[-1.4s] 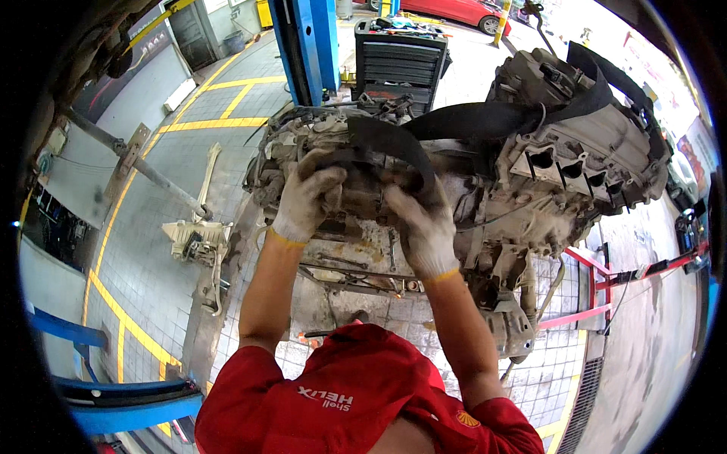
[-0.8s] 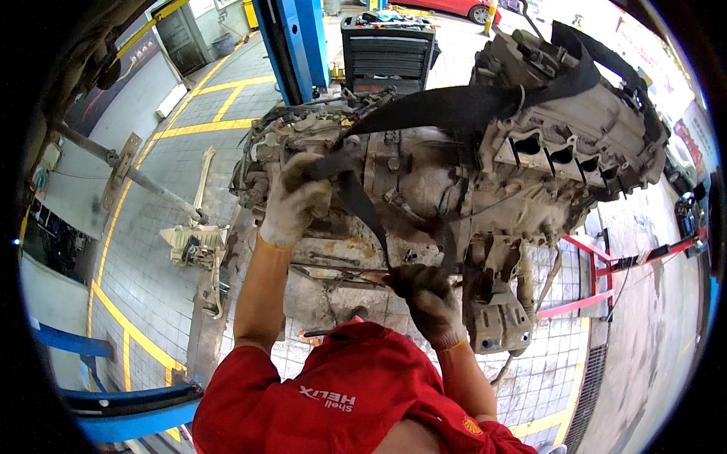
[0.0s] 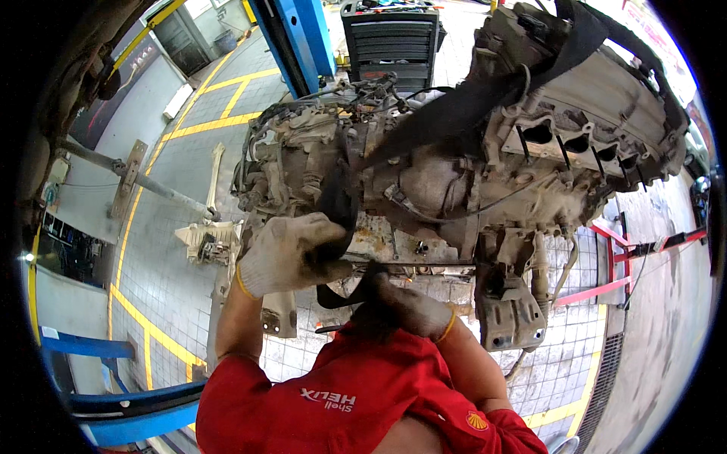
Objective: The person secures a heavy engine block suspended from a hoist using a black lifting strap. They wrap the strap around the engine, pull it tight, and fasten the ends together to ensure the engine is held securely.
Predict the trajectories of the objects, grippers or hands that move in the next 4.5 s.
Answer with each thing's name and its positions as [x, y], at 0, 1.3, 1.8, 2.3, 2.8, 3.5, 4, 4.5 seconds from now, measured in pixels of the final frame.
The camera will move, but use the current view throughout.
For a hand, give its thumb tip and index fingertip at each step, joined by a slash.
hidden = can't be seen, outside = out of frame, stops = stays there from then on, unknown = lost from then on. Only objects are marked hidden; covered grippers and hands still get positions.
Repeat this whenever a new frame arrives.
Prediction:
black lifting strap: [403, 134] outside [351, 43] [370, 90] [447, 209] [403, 207] [490, 310] [487, 229]
left hand: [345, 268]/[342, 233] [322, 119]/[286, 48] unknown
right hand: [379, 290]/[363, 293] [293, 54]/[293, 29] [301, 156]/[333, 118] [315, 227]/[328, 196] [348, 292]/[350, 267] [354, 252]/[373, 216] [437, 318]/[408, 324] [445, 231]/[440, 195]

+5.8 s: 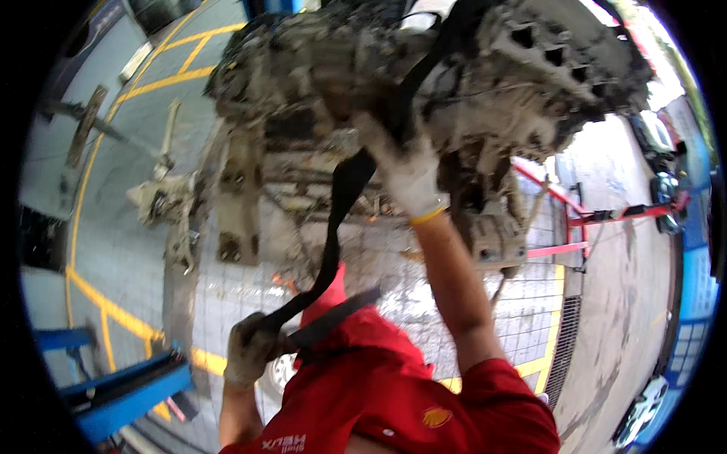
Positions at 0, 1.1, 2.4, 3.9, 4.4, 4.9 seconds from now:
black lifting strap: [381, 142] hidden outside hidden hidden hidden
left hand: [265, 333]/[276, 336] outside unknown

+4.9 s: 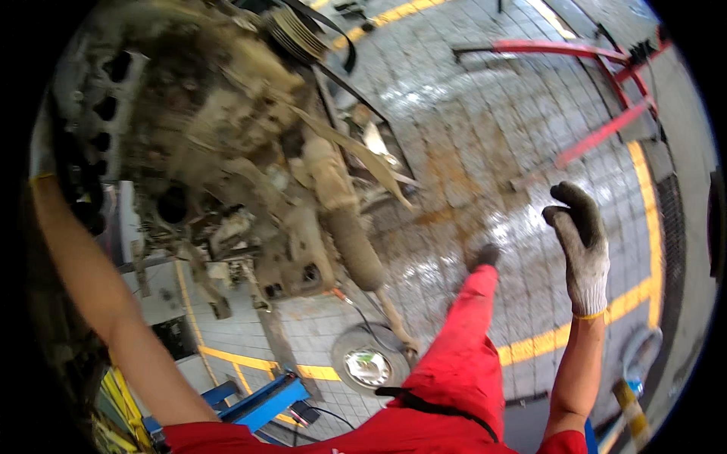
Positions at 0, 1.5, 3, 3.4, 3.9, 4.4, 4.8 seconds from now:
black lifting strap: hidden [138, 61] outside outside outside outside outside
right hand: [559, 215]/[562, 188] outside unknown

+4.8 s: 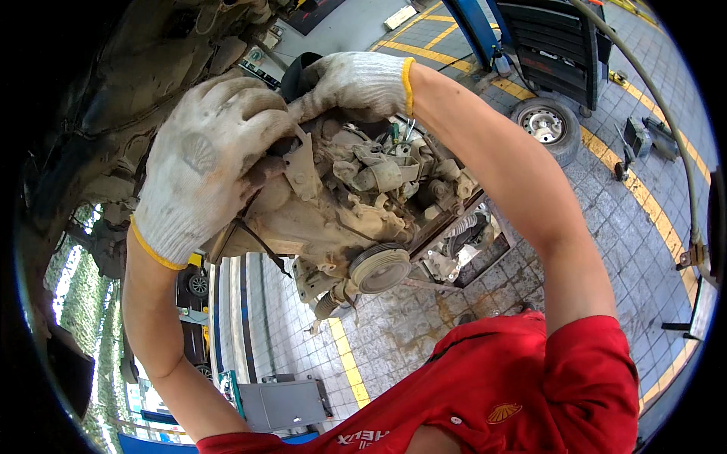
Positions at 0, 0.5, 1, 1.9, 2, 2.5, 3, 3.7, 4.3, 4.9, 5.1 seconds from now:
black lifting strap: [295, 77] [290, 77] [296, 90] [315, 79] [314, 79] [281, 107] [314, 86] [224, 132] [294, 142] [301, 148] [301, 145]
left hand: [261, 160]/[287, 113] [262, 150]/[280, 127] [262, 156]/[280, 127] [276, 154]/[302, 122] [282, 154]/[299, 125] [280, 166]/[284, 132] [288, 157]/[292, 125] [285, 176]/[275, 165] [399, 356]/[411, 346] [439, 335]/[431, 334] [418, 364]/[397, 357]
right hand: [291, 116]/[293, 108] [296, 111]/[284, 104] [291, 118]/[302, 127] [292, 110]/[298, 127] [291, 107]/[294, 128] [292, 102]/[292, 124] outside [168, 70]/[177, 78] [224, 89]/[225, 99] [210, 99]/[213, 105] [216, 84]/[218, 86]

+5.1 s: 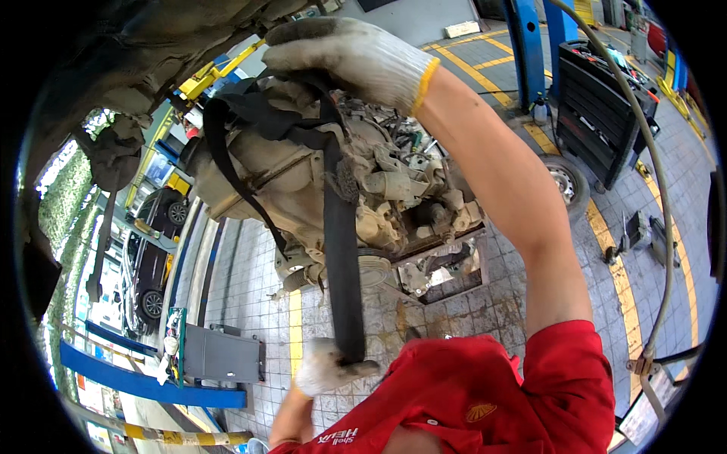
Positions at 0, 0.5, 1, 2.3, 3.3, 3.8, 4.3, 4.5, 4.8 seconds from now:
black lifting strap: [329, 145] [280, 98] [314, 89] [301, 75] [301, 55] [299, 71] [249, 77] [323, 91] [341, 128]
left hand: [365, 370]/[348, 357] [115, 41]/[106, 21] outside outside [274, 71]/[284, 56] [253, 54]/[258, 24] [241, 26]/[263, 12] outside [259, 16]/[238, 48]
right hand: [272, 62]/[270, 58] [260, 41]/[261, 48] [316, 64]/[308, 23] [247, 31]/[258, 25] outside [309, 52]/[330, 78] [286, 98]/[315, 87] [347, 93]/[348, 70] [446, 250]/[446, 220]

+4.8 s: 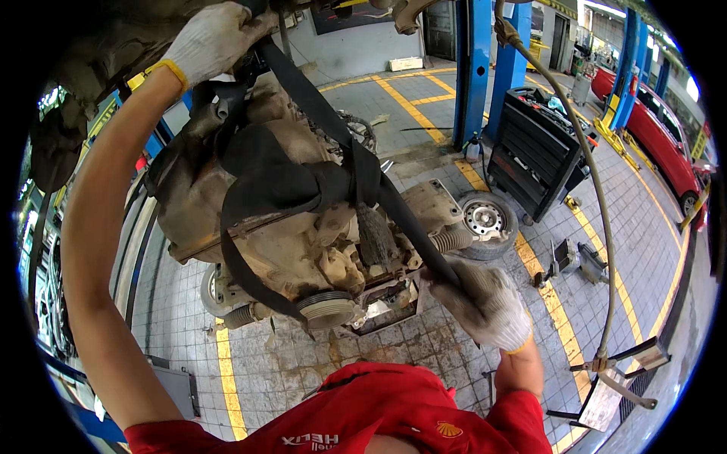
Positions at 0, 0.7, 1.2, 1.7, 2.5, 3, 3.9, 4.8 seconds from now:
black lifting strap: [346, 170] [341, 161] [350, 166] [358, 169] [359, 151] [360, 142] [343, 133] [347, 124]
left hand: [267, 18]/[229, 49] [345, 79]/[337, 77] [387, 65]/[329, 59] [365, 65]/[335, 59] [363, 82]/[343, 78] [340, 117]/[329, 96] [294, 88]/[267, 43] [297, 107]/[273, 84]
right hand: [440, 294]/[440, 267] outside [414, 199]/[428, 114] [417, 210]/[419, 176] [367, 28]/[368, 15] [337, 35]/[336, 33] [311, 65]/[312, 45] [334, 68]/[305, 84]

